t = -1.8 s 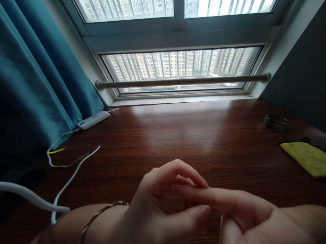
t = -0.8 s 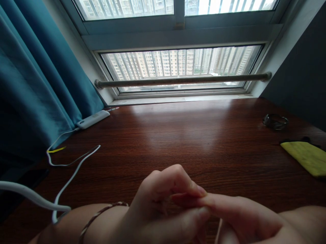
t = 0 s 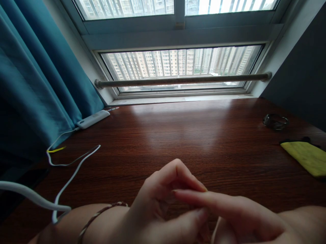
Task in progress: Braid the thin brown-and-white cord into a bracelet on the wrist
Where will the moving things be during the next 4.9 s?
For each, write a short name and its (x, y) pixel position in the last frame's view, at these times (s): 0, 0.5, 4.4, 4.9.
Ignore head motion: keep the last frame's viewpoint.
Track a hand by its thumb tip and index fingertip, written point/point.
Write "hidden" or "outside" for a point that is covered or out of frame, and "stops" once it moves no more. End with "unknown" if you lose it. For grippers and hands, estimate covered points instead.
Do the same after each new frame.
right hand: outside/(183, 194) (230, 239)/(183, 196) unknown

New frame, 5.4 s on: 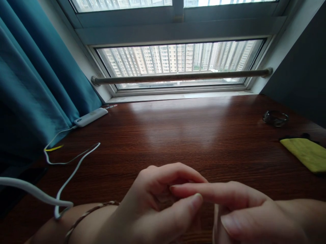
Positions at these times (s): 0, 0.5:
left hand: (206, 198)/(211, 193) (200, 196)/(200, 197)

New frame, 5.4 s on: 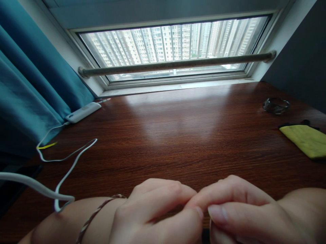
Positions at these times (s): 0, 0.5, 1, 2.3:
right hand: (208, 210)/outside (208, 208)/outside (216, 214)/(167, 207) (232, 210)/(172, 189)

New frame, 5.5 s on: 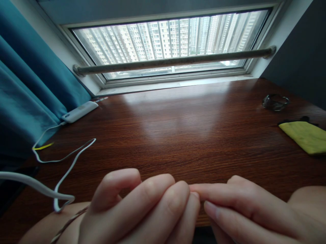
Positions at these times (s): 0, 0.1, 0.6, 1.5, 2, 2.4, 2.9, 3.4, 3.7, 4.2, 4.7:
left hand: (183, 218)/(190, 205) (181, 217)/(188, 202) (179, 221)/(181, 197) (197, 219)/(192, 207) (185, 195)/(182, 196) (194, 221)/(194, 216) (198, 229)/(202, 232) (196, 243)/(202, 230) (188, 229)/(198, 216) (178, 203)/(191, 200) (174, 189)/(175, 196)
right hand: (205, 213)/(179, 231) (204, 219)/(176, 233) (222, 232)/(194, 202) (201, 224)/(176, 241) (198, 242)/outside unknown

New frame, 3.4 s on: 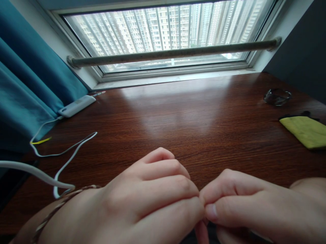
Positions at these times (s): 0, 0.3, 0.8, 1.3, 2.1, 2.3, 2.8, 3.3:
left hand: (193, 235)/(200, 223) (186, 221)/(196, 208) (175, 196)/(189, 192) (171, 181)/(171, 188) (192, 198)/(207, 183) (191, 196)/(204, 182) (193, 186)/(196, 190) (189, 177)/(193, 201)
right hand: (207, 220)/outside (204, 218)/outside (201, 212)/outside (203, 243)/(177, 187) unknown

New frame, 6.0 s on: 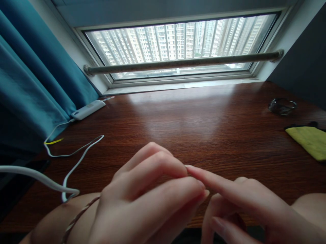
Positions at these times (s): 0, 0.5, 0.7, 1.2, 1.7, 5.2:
left hand: (195, 200)/(198, 187) (206, 214)/(207, 193) (209, 207)/(207, 193) (214, 200)/(213, 194) (214, 201)/(208, 194) unknown

